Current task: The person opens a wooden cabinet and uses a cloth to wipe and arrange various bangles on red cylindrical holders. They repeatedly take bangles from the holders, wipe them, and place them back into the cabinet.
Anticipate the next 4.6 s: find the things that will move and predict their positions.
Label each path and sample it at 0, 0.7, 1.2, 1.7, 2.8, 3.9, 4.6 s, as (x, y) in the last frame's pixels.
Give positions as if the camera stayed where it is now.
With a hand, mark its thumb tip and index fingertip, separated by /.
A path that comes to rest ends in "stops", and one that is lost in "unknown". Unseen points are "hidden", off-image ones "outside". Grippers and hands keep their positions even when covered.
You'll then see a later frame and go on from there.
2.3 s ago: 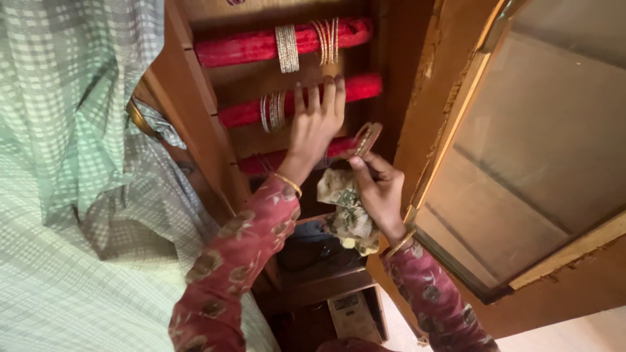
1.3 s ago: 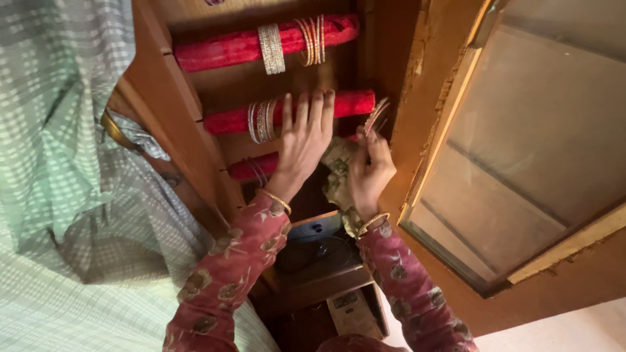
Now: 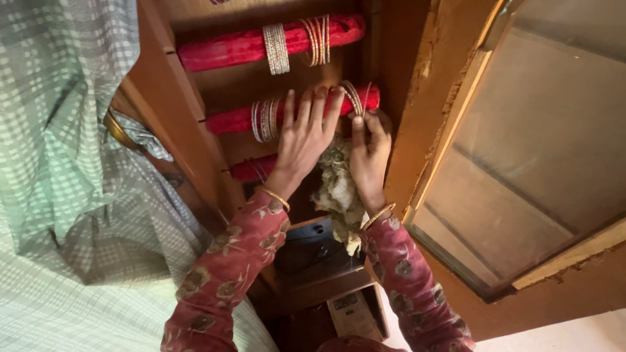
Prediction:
crumpled patterned cloth: (338, 191) (336, 194) (335, 190) (335, 190) (368, 323) outside outside
dark red bangle roll: hidden hidden hidden hidden (288, 317) outside (315, 347)
left hand: (329, 113)/(336, 85) (329, 111)/(337, 83) (326, 103)/(334, 74) (327, 108)/(334, 78) (323, 330)/(324, 321) outside outside
right hand: (357, 117)/(352, 114) (346, 118)/(338, 118) (338, 115)/(335, 106) (340, 119)/(339, 109) (375, 275)/(367, 283) outside (379, 350)/outside

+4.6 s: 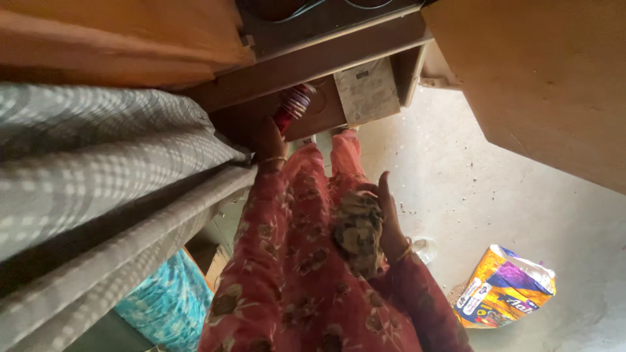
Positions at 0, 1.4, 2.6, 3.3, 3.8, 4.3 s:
crumpled patterned cloth: (359, 233) (355, 151) (357, 166) (359, 213) (357, 212) (359, 233)
dark red bangle roll: (290, 110) (307, 124) (277, 124) (273, 103) (274, 96) (270, 106)
stack of multicolored bangles: (298, 100) (319, 113) (376, 138) (376, 184) (378, 182) (382, 184)
left hand: (285, 137)/(270, 116) (295, 157)/(290, 132) (286, 137)/(266, 119) (279, 105)/(267, 88) (284, 101)/(268, 89) (372, 189)/(362, 159)
right hand: (387, 175)/(355, 187) (316, 132)/(339, 88) (377, 145)/(404, 126) (376, 195)/(391, 188) (374, 196)/(393, 189) (376, 204)/(403, 197)

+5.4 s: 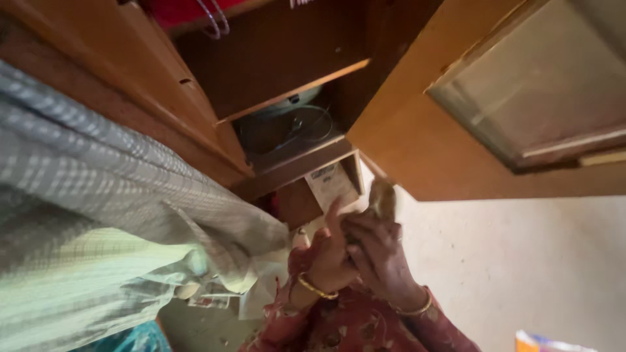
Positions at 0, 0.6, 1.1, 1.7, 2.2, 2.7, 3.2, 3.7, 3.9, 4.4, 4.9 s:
crumpled patterned cloth: (377, 207) (405, 235) (401, 256) (429, 251) (388, 250) (403, 250) (444, 240) (528, 250) (491, 259) (364, 219) (369, 237)
stack of multicolored bangles: hidden hidden hidden (424, 236) (399, 192) (374, 209) (357, 214) (305, 218) (343, 229) (347, 230) (351, 231)
left hand: (373, 255)/(343, 200) (404, 251)/(407, 209) (390, 258)/(390, 228) (436, 270)/(429, 226) (422, 228)/(416, 218) (364, 202)/(368, 186) (329, 211)/(344, 185) (282, 220)/(292, 186) (309, 225)/(331, 187) (279, 238)/(355, 199) (264, 238)/(337, 189)
right hand: (361, 247)/(358, 227) (414, 210)/(397, 201) (407, 238)/(394, 232) (456, 193)/(423, 203) (404, 198)/(383, 188) (439, 209)/(423, 198) (485, 212)/(486, 205) (622, 256)/outside (502, 263)/(518, 249) (362, 254)/(355, 244) (378, 240)/(370, 235)

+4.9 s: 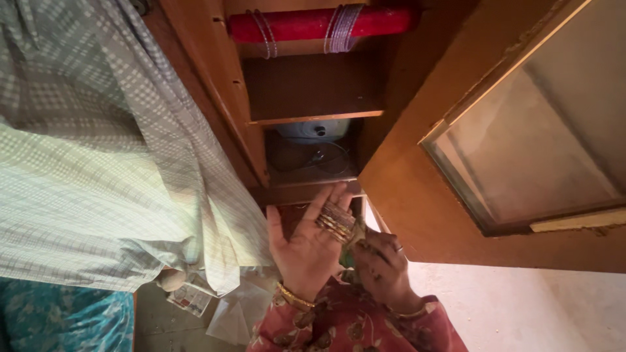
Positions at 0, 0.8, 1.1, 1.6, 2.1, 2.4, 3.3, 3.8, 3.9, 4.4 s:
crumpled patterned cloth: (354, 249) (398, 251) (433, 232) (361, 233) (375, 271) (368, 273) (359, 273) (350, 264) (346, 264) (326, 239)
stack of multicolored bangles: (336, 222) (358, 238) (365, 243) (332, 233) (335, 233) (346, 240) (332, 236) (296, 230) (282, 226) (258, 203)
set of thin gold bangles: hidden hidden hidden hidden hidden hidden (356, 233) (353, 214) (355, 210) (367, 176)
left hand: (267, 208)/(333, 186) (390, 280)/(400, 236) (353, 225)/(378, 214) (274, 216)/(332, 198) (290, 208)/(344, 200) (306, 209)/(362, 210) (293, 206)/(351, 210) (258, 202)/(315, 196) (248, 202)/(296, 191) (263, 199)/(280, 190)
right hand: (362, 256)/(355, 246) (402, 276)/(394, 246) (512, 246)/(499, 233) (359, 239)/(363, 232) (376, 246)/(372, 235) (364, 250)/(362, 238) (361, 250)/(362, 243) (362, 238)/(360, 233) (363, 234)/(360, 229) (370, 201)/(367, 198)

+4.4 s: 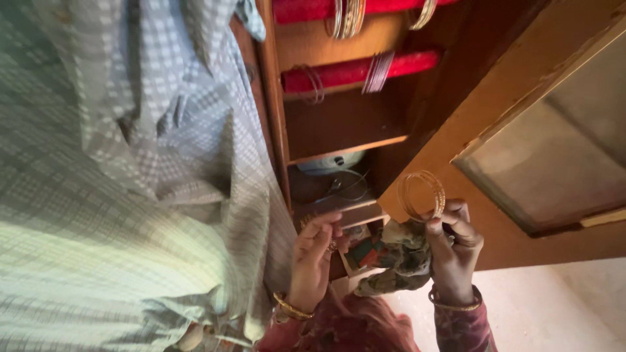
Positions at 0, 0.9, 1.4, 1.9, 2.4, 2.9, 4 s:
crumpled patterned cloth: (393, 258) (432, 148) (452, 104) (450, 96) (467, 74) (466, 64) (437, 79)
stack of multicolored bangles: (321, 233) outside outside outside outside outside outside
set of thin gold bangles: (423, 196) (541, 1) outside outside outside outside outside
left hand: (326, 228)/(339, 218) outside outside outside outside outside outside
right hand: (430, 218)/(425, 215) (511, 39)/(502, 34) outside outside outside outside outside

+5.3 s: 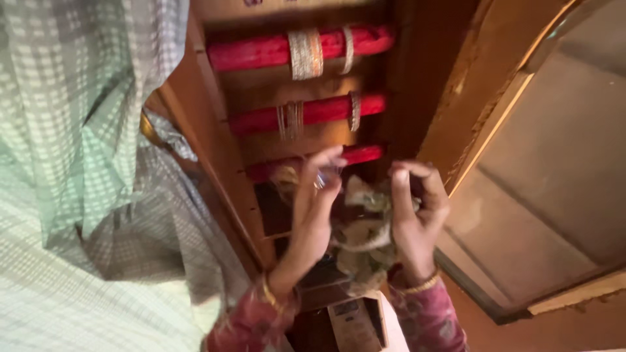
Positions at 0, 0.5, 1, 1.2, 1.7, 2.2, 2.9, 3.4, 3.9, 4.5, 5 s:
crumpled patterned cloth: (364, 235) (368, 277) (365, 292) (367, 301) outside outside outside outside outside outside (375, 331)
stack of multicolored bangles: (305, 178) (331, 227) (339, 246) (330, 258) (304, 335) outside outside outside (340, 344) (336, 319) (322, 316)
thin red bangle: hidden (340, 215) (348, 234) (357, 240) (383, 307) (394, 351) outside outside (383, 349) (367, 316) (357, 308)
thin red bangle: hidden hidden hidden hidden hidden hidden outside outside (362, 344) (365, 318) (355, 309)
left hand: (336, 176)/(338, 147) (314, 215)/(361, 199) (326, 227)/(367, 218) (324, 239)/(356, 232) (320, 335)/(323, 339) outside outside outside/(320, 351) outside/(361, 351) (366, 335)/(368, 329) (356, 326)/(355, 325)
right hand: (399, 171)/(395, 166) (364, 232)/(358, 220) (361, 247)/(358, 240) (368, 256)/(368, 253) (394, 319)/(392, 319) outside outside outside outside (379, 343)/(376, 334) (387, 318)/(386, 312)

